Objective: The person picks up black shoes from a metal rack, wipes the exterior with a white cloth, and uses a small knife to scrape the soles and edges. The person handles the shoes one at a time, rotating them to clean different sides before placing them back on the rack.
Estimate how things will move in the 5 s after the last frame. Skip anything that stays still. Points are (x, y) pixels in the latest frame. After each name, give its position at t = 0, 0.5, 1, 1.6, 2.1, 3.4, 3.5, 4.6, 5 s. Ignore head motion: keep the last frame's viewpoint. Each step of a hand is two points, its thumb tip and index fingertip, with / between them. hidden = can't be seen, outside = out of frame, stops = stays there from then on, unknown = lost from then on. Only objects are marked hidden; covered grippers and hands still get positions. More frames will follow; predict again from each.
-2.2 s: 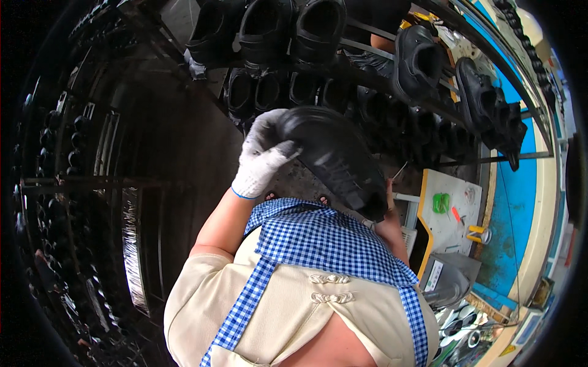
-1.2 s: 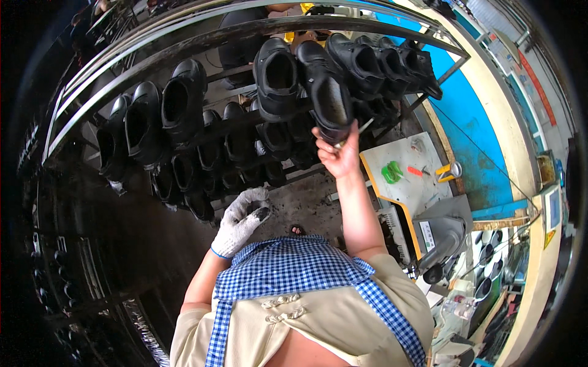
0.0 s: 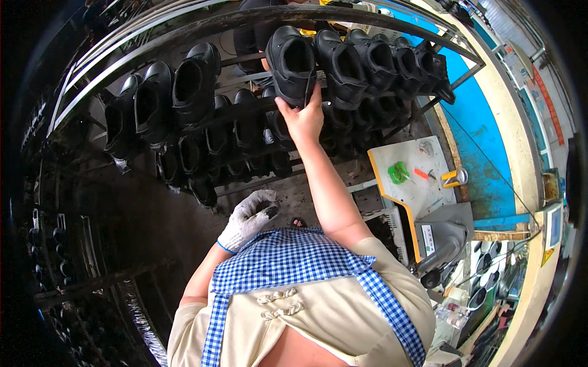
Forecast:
black shoe: (292, 66) (304, 134) (315, 179) (253, 187) (250, 178) (198, 186) (199, 186) (239, 182) (250, 188)
small knife: (307, 99) hidden hidden (276, 160) (277, 158) (233, 175) (233, 174) (265, 168) (268, 194)
left hand: (274, 211)/(275, 201) (249, 157)/(256, 144) (269, 187)/(272, 174) (246, 184)/(258, 173) (227, 173)/(250, 165) (219, 188)/(217, 179) (219, 188)/(217, 179) (252, 196)/(250, 180) (264, 210)/(267, 189)
right hand: (277, 101)/(316, 81) (328, 191)/(339, 160) (333, 195)/(351, 155) (275, 192)/(275, 148) (276, 179)/(274, 149) (254, 194)/(240, 179) (254, 194)/(240, 178) (270, 176)/(262, 162) (271, 179)/(272, 172)

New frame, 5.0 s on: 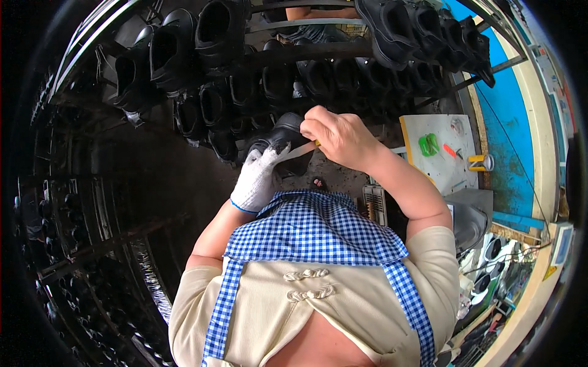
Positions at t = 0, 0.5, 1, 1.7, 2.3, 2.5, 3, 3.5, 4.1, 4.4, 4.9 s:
black shoe: (283, 142) (283, 147) (336, 129) (294, 132) (293, 151) (301, 150) (299, 105) (351, 46) (342, 18) (347, 22) (347, 22)
black shoe: (221, 35) (221, 35) (221, 35) (221, 35) (221, 35) (221, 35) (221, 35) (285, 18) (265, 95) (244, 140) (277, 143)
small knife: (301, 150) (326, 130) hidden hidden (327, 119) (330, 118) hidden hidden (350, 86) (319, 165) hidden
left hand: (294, 168)/(299, 144) (305, 166)/(310, 155) (302, 155)/(299, 118) (297, 132)/(283, 87) (297, 138)/(289, 97) (302, 138)/(295, 97) (270, 57)/(263, 33) (296, 74)/(299, 40) (277, 169)/(262, 138) (212, 169)/(211, 141) (254, 146)/(267, 130)
right hand: (306, 134)/(308, 126) (328, 146)/(323, 134) (373, 155)/(344, 152) (351, 136)/(342, 130) (355, 136)/(343, 118) (356, 133)/(345, 115) (334, 172)/(324, 148) (378, 100)/(349, 97) (368, 68)/(339, 61) (303, 174)/(300, 113) (299, 164)/(297, 107)

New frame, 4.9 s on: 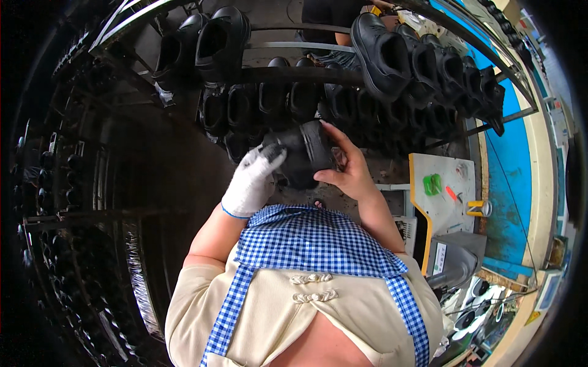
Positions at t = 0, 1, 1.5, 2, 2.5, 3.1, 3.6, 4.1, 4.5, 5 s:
black shoe: (298, 154) (336, 159) (329, 93) (330, 46) (337, 47) (336, 50) (336, 50) (336, 50) hidden hidden
small knife: hidden hidden hidden (358, 121) (370, 162) (372, 175) (363, 195) hidden hidden hidden
left hand: (280, 151)/(294, 140) (310, 158)/(298, 113) (312, 132)/(298, 94) (318, 120)/(304, 86) (326, 114)/(315, 84) (322, 169)/(335, 163) (338, 191)/(339, 192) (252, 216)/(254, 213) (251, 209)/(253, 208) (269, 204)/(268, 205)
right hand: (316, 178)/(324, 125) (365, 168)/(339, 159) (361, 128)/(327, 124) (349, 122)/(334, 124) (358, 164)/(348, 167) (366, 174)/(354, 175) (357, 195)/(346, 197) (325, 248)/(325, 249) (322, 256)/(317, 260) (331, 253)/(328, 255)

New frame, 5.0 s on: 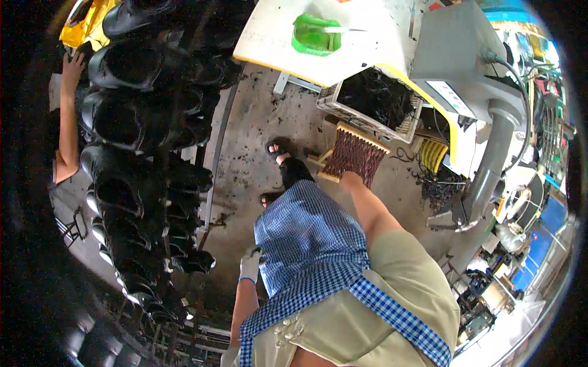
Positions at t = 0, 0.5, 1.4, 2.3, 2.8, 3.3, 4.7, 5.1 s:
black shoe: (127, 361) (127, 361) (127, 361) (127, 361) (127, 361) (127, 361) (241, 256) (249, 216)
small knife: hidden hidden hidden hidden (286, 112) (257, 143) hidden hidden
wooden folding stool with woven seat: (355, 156) (357, 156) (352, 170) hidden hidden hidden hidden hidden
left hand: (258, 252)/(260, 248) (268, 245)/(268, 241) (256, 226)/(253, 221) (274, 214)/(268, 210) (301, 219)/(294, 214) (270, 248)/(261, 244) (256, 283)/(242, 282) (242, 244)/(240, 231)
right hand: (343, 181)/(344, 182) (328, 173)/(328, 169) (315, 174)/(323, 171) (299, 131)/(299, 123) (284, 120)/(285, 122) (259, 151)/(260, 151) (270, 239)/(245, 237) (259, 234)/(237, 227)

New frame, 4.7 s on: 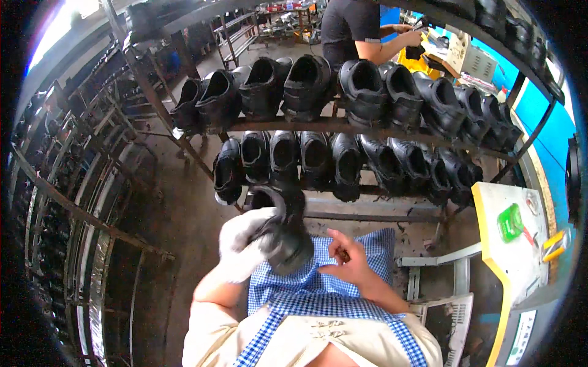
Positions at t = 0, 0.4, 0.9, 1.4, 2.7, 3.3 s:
black shoe: (280, 229) (322, 245) stops
left hand: (279, 240)/(273, 219) (301, 232)/(319, 230) (311, 258)/(314, 245) (309, 255)/(317, 245) (313, 249)/(318, 244) (313, 251)/(318, 245)
right hand: (318, 269)/(325, 233) (319, 255)/(331, 223) (332, 254)/(328, 243) (335, 249)/(336, 240) stops

